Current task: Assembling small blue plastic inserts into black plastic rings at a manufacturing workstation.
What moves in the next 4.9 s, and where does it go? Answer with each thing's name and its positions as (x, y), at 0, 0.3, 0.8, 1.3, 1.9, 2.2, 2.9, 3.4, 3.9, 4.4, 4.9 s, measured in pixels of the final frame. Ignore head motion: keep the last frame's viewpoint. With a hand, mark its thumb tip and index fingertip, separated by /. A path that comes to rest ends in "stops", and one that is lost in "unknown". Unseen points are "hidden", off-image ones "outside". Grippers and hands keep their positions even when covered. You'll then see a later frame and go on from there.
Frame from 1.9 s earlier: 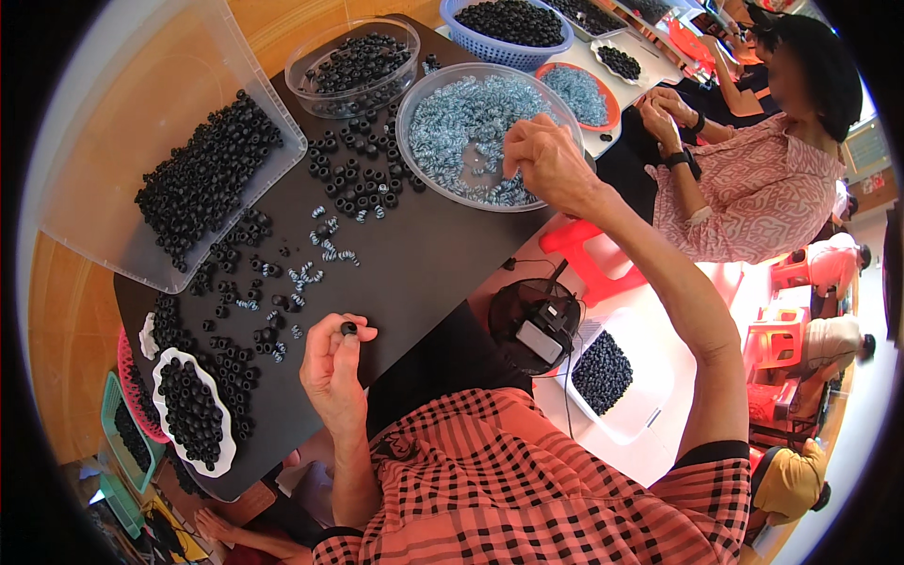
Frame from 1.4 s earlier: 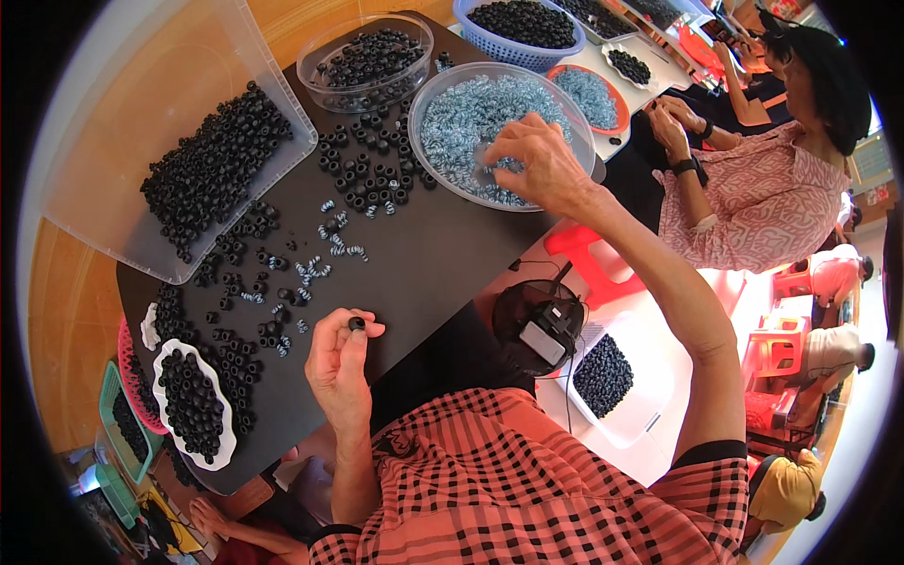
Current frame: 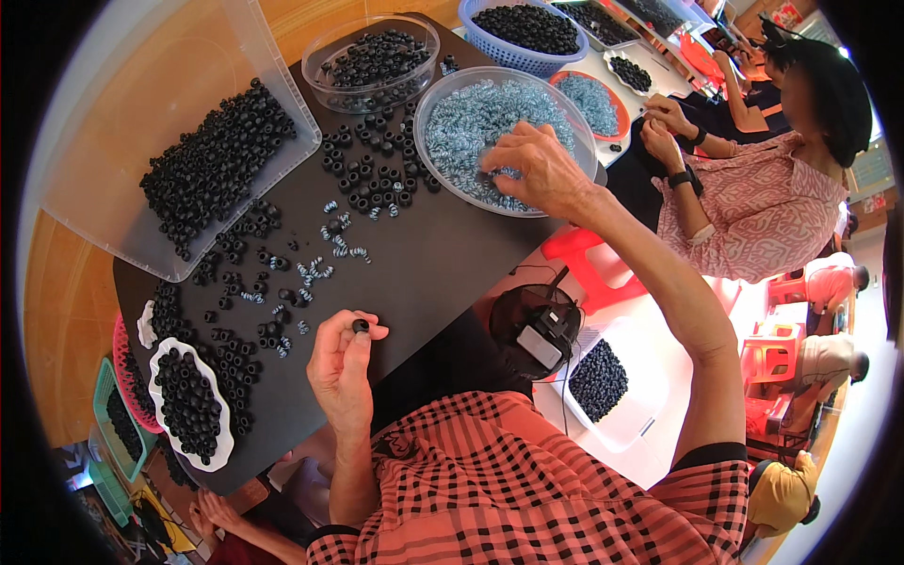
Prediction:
black plastic ring: (360, 326) (359, 324) (354, 320) (351, 316) (353, 319) (352, 328) (336, 325) (353, 317) (353, 319) (354, 316) (363, 310)
small blue coil insert: hidden (481, 158) (351, 307) (352, 316) hidden hidden hidden hidden hidden hidden hidden
small black plastic plug: hidden hidden hidden hidden hidden hidden (325, 274) (359, 311) (357, 316) (359, 309) hidden
left hand: (360, 334)/(361, 316) (357, 333)/(360, 315) (351, 326)/(357, 311) (348, 324)/(354, 308) (351, 324)/(356, 307) (351, 336)/(355, 322) (334, 334)/(342, 317) (348, 326)/(356, 309) (352, 327)/(358, 310) stops
right hand: (504, 181)/(493, 173) (495, 166)/(481, 156) (365, 301)/(345, 297) (366, 317)/(352, 309) (362, 319)/(350, 304) (328, 271)/(315, 265) (332, 272)/(320, 268) (373, 307)/(352, 302) (371, 320)/(356, 308) (375, 321)/(349, 300) (372, 324)/(348, 291)

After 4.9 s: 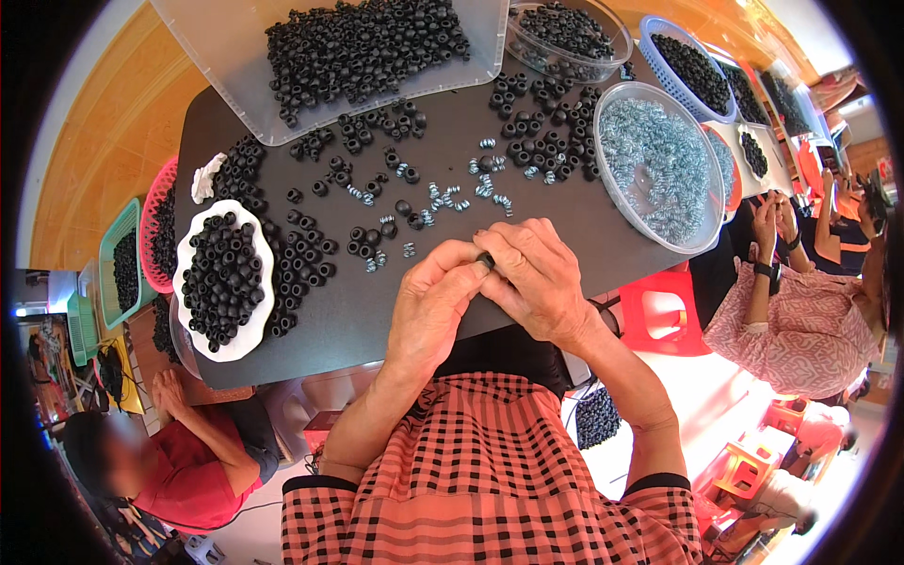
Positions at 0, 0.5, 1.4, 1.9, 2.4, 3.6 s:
black plastic ring: hidden hidden hidden (447, 167) (476, 242) (487, 260)
left hand: (470, 266)/(487, 256) (467, 262)/(488, 252) (480, 276)/(503, 270) (463, 264)/(483, 255) (457, 245)/(481, 239) (479, 266)/(493, 255)
right hand: (483, 278)/(485, 235) (486, 268)/(485, 235) (466, 113)/(451, 99) (459, 180)/(449, 158) (485, 259)/(474, 229) (667, 199)/(658, 191)

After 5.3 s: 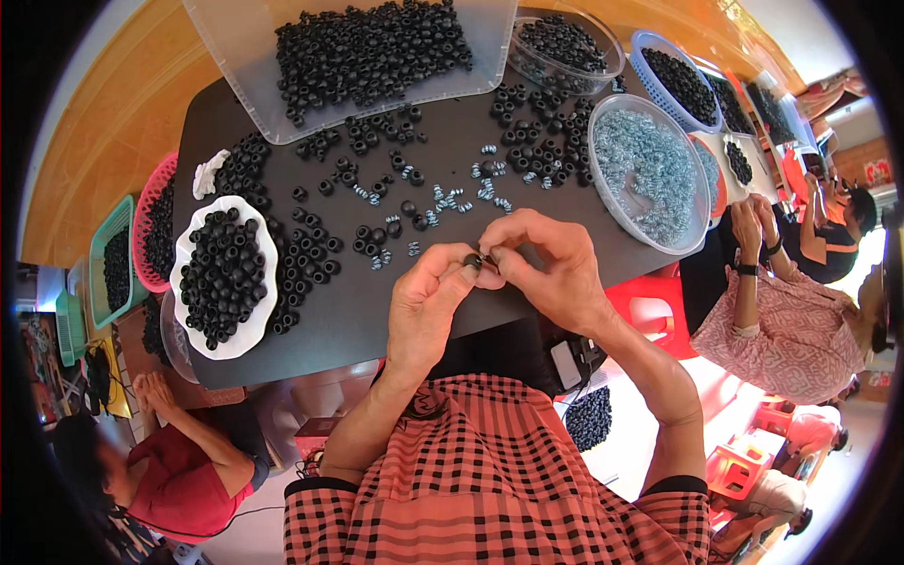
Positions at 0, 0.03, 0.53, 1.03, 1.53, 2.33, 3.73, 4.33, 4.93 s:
black plastic ring: (472, 261) (472, 261) (455, 277) (457, 274) (446, 269) (460, 261) (476, 253) hidden hidden
left hand: (469, 268)/(480, 255) (468, 269)/(480, 255) (446, 279)/(464, 270) (450, 278)/(467, 266) (439, 276)/(457, 264) (454, 269)/(464, 254) (459, 256)/(476, 249) (449, 266)/(472, 257) (460, 270)/(479, 264)
right hand: (493, 264)/(489, 252) (490, 264)/(486, 252) (463, 226)/(456, 213) (410, 172)/(395, 160) (426, 199)/(409, 187) (481, 262)/(471, 250) (477, 265)/(475, 234) (593, 33)/(597, 17) (405, 171)/(404, 154)

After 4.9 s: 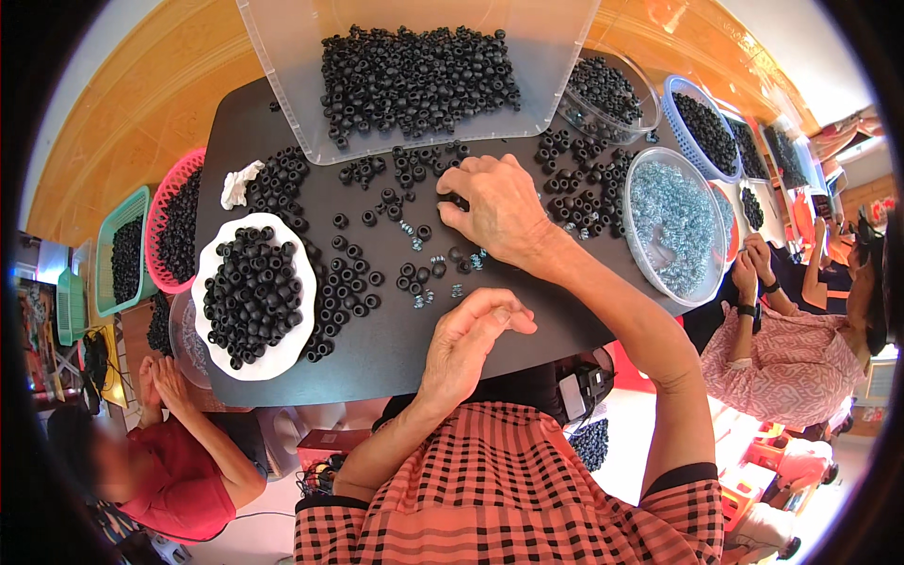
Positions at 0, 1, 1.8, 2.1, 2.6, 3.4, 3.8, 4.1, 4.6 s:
black plastic ring: (442, 198) (532, 318) (531, 317) (530, 318) (532, 319) (532, 317) (532, 319) (527, 317) (506, 318)
small blue coil insert: hidden hidden hidden hidden (651, 233) (574, 297) (539, 318) hidden hidden
left hand: (500, 313)/(517, 307) (514, 321)/(523, 295) (511, 315)/(518, 304) (509, 318)/(520, 304) (512, 320)/(520, 305) (516, 318)/(526, 304) (521, 321)/(527, 305) (517, 316)/(524, 303) (502, 327)/(511, 313)
right hand: (450, 207)/(450, 190) (528, 298)/(519, 286) (655, 262)/(651, 256) (650, 247)/(648, 245) (662, 244)/(656, 240) (590, 299)/(589, 291) (546, 319)/(542, 310) (533, 321)/(534, 312) (494, 181)/(488, 168)

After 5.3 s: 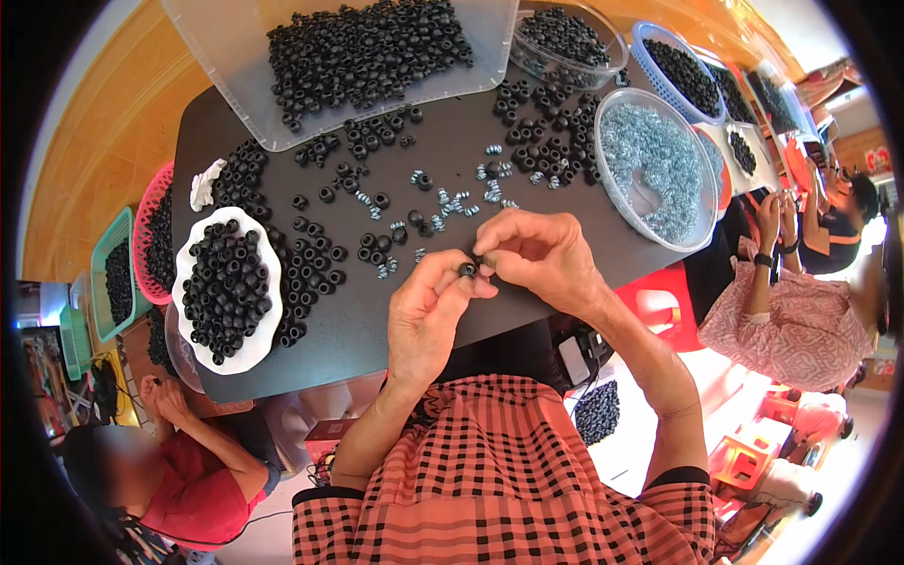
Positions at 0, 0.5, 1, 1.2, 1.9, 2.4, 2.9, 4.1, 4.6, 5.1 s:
small black plastic plug: (479, 260) (490, 271) (490, 278) (491, 278) hidden hidden hidden hidden hidden hidden
black plastic ring: (425, 184) (425, 184) (425, 184) (425, 184) (425, 184) (425, 184) (425, 184) (466, 252) (486, 262) (479, 266)
left hand: (462, 279)/(473, 264) (473, 282)/(482, 263) (477, 281)/(488, 264) (479, 282)/(488, 266) (470, 276)/(486, 263) (468, 279)/(482, 264) (468, 268)/(486, 253) (459, 260)/(477, 245) (468, 265)/(492, 249) (462, 264)/(482, 255)
right hand: (491, 257)/(480, 249) (502, 271)/(488, 264) (504, 274)/(491, 265) (500, 277)/(491, 263) (487, 276)/(482, 251) (480, 282)/(477, 253) (591, 37)/(597, 17) (491, 266)/(489, 247) (495, 276)/(487, 253) (489, 280)/(490, 256)

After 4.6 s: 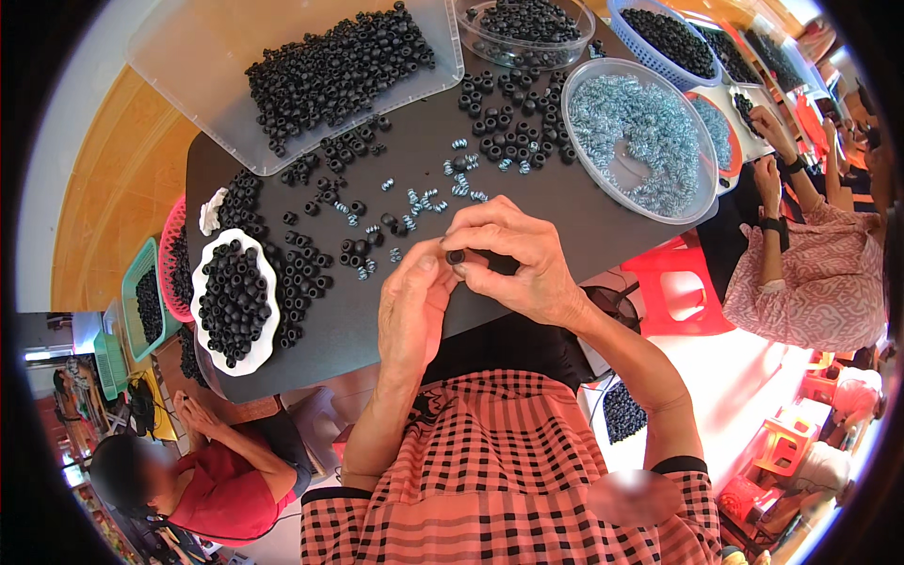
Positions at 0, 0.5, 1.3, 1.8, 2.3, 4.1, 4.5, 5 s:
right hand: (467, 269)/(451, 246) (459, 273)/(453, 248) (647, 176)/(642, 166) (649, 169)/(644, 161) (646, 177)/(639, 164) (630, 166)/(625, 158) (630, 173)/(627, 166) (653, 173)/(645, 167)

